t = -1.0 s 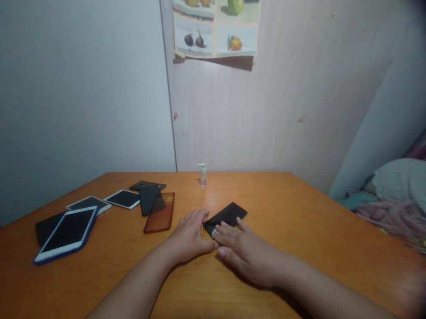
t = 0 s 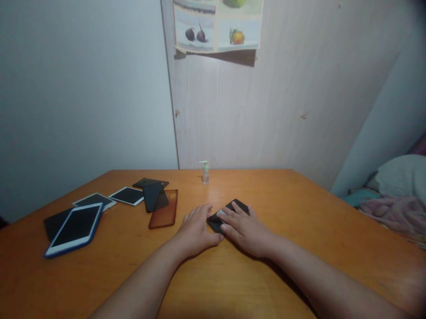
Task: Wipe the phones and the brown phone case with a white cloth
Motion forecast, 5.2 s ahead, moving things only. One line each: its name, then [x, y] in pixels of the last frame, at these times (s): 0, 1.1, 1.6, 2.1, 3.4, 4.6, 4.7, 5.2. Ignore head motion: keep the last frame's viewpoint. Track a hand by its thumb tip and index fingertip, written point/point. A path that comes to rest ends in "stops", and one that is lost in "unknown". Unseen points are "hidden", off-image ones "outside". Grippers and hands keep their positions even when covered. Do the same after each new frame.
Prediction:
small white cloth: [220, 214] [219, 211] [224, 209] [227, 211] [231, 209] [222, 219] [238, 210] [247, 215]
left hand: [219, 236]/[212, 208] [221, 234]/[209, 197] [222, 236]/[210, 198] [222, 235]/[210, 199] [222, 236]/[208, 197] [223, 237]/[210, 198] stops
right hand: [221, 231]/[215, 218] [217, 228]/[213, 217] [221, 222]/[219, 211] [226, 218]/[225, 207] [228, 219]/[226, 208] [226, 236]/[220, 217] [232, 226]/[232, 210] [242, 240]/[241, 213]

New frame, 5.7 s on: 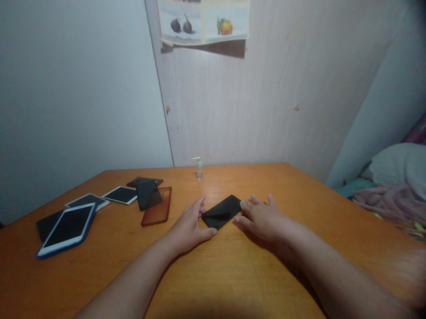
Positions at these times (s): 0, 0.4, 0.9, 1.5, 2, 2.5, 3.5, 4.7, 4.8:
small white cloth: [242, 208] [229, 215] [222, 223] [211, 220] [205, 217] [208, 213] [225, 204] [214, 216] [214, 215]
right hand: [233, 221]/[237, 209] [226, 236]/[223, 218] [222, 243]/[216, 229] [208, 229]/[204, 222] [207, 228]/[203, 219] [213, 222]/[210, 212] [222, 213]/[223, 201] [218, 228]/[214, 212] [218, 225]/[214, 212]

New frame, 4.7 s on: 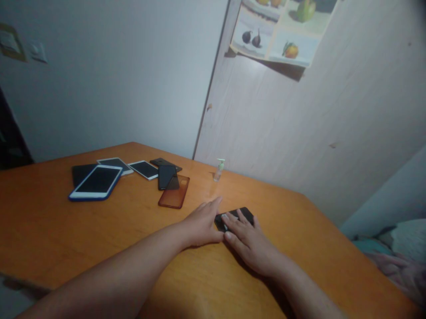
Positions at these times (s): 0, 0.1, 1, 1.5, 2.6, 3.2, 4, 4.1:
small white cloth: [226, 220] [225, 219] [218, 222] [226, 217] [253, 222] [236, 225] [220, 218] [221, 221]
right hand: [229, 233]/[225, 216] [230, 230]/[225, 215] [223, 231]/[217, 216] [229, 228]/[226, 213] [242, 237]/[248, 221] [235, 240]/[232, 224] [221, 230]/[216, 216] [222, 230]/[216, 219]

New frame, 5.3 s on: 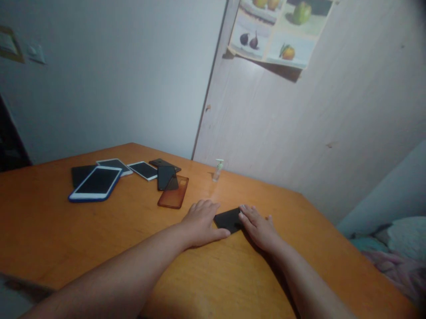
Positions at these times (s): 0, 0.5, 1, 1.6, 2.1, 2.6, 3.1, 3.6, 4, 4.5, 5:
smartphone with teal back and black screen: [232, 220] [231, 221] [234, 211] [234, 212] [236, 213] [235, 213] [235, 214] [235, 202] [239, 212] [239, 209] [235, 207]
small white cloth: [241, 211] [243, 210] [256, 206] [254, 207] [254, 209] [242, 214] [245, 213] [263, 207] [266, 205] stops
left hand: [228, 234]/[222, 212] [225, 236]/[219, 218] [219, 218]/[223, 210] [225, 219]/[226, 221] [226, 221]/[227, 222] [226, 222]/[228, 223] [227, 219]/[230, 217] [223, 202]/[220, 204] [225, 206]/[223, 208] [224, 204]/[224, 202] [220, 202]/[220, 201]
right hand: [239, 217]/[238, 208] [244, 212]/[240, 205] [257, 202]/[253, 203] [252, 203]/[249, 206] [252, 203]/[250, 206] [242, 208]/[239, 212] [245, 206]/[242, 210] [262, 199]/[260, 208] [266, 197]/[263, 207] stops

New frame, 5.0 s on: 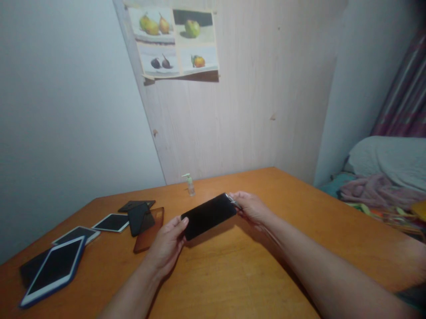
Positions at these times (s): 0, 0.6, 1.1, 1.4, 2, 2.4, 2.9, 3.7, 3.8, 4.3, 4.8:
smartphone with teal back and black screen: [208, 216] [202, 210] [206, 210] [209, 211] [209, 209] [213, 210] [212, 211] [209, 210] [210, 210] [203, 218] [204, 218]
small white cloth: [232, 199] [231, 203] [225, 217] [218, 231] [224, 221] [207, 255] [217, 238] [230, 215] [228, 217] [237, 201] [234, 199]
left hand: [191, 220]/[193, 218] [188, 220]/[189, 215] [193, 222]/[196, 216] [194, 222]/[197, 217] [195, 222]/[197, 217] [198, 223]/[202, 218] [196, 223]/[199, 218] [195, 224]/[197, 219] [195, 224]/[197, 219] [193, 221]/[191, 226] [195, 228]/[196, 226]
right hand: [229, 193]/[235, 203] [228, 194]/[231, 203] [220, 203]/[225, 215] [215, 211]/[221, 223] [216, 208]/[222, 222] [196, 239]/[205, 249] [211, 217]/[217, 229] [227, 195]/[228, 209] [224, 198]/[226, 212] [237, 187]/[239, 199] [235, 193]/[238, 198]

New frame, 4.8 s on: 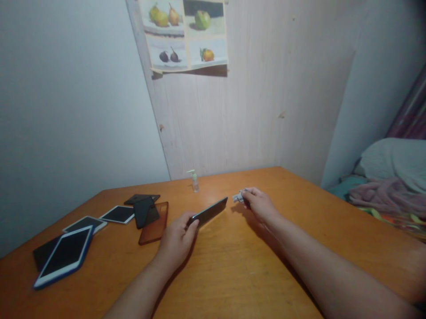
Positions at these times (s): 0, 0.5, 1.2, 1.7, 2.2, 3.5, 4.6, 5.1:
smartphone with teal back and black screen: [208, 214] [218, 224] [217, 228] [216, 229] [214, 231] stops
small white cloth: [239, 197] [234, 207] [233, 213] [232, 217] [229, 218] [216, 221] [219, 222] [229, 217]
left hand: [199, 223]/[200, 222] [201, 243]/[208, 238] [200, 250]/[210, 236] [206, 248]/[205, 229] [206, 249]/[201, 230] [209, 250]/[202, 215] [210, 251]/[202, 214] [209, 252]/[205, 228]
right hand: [240, 191]/[243, 196] [235, 202]/[237, 205] [236, 210]/[233, 208] [233, 212]/[233, 214] [227, 230]/[226, 218] [217, 232]/[214, 219] [218, 232]/[216, 219] [227, 230]/[226, 216]

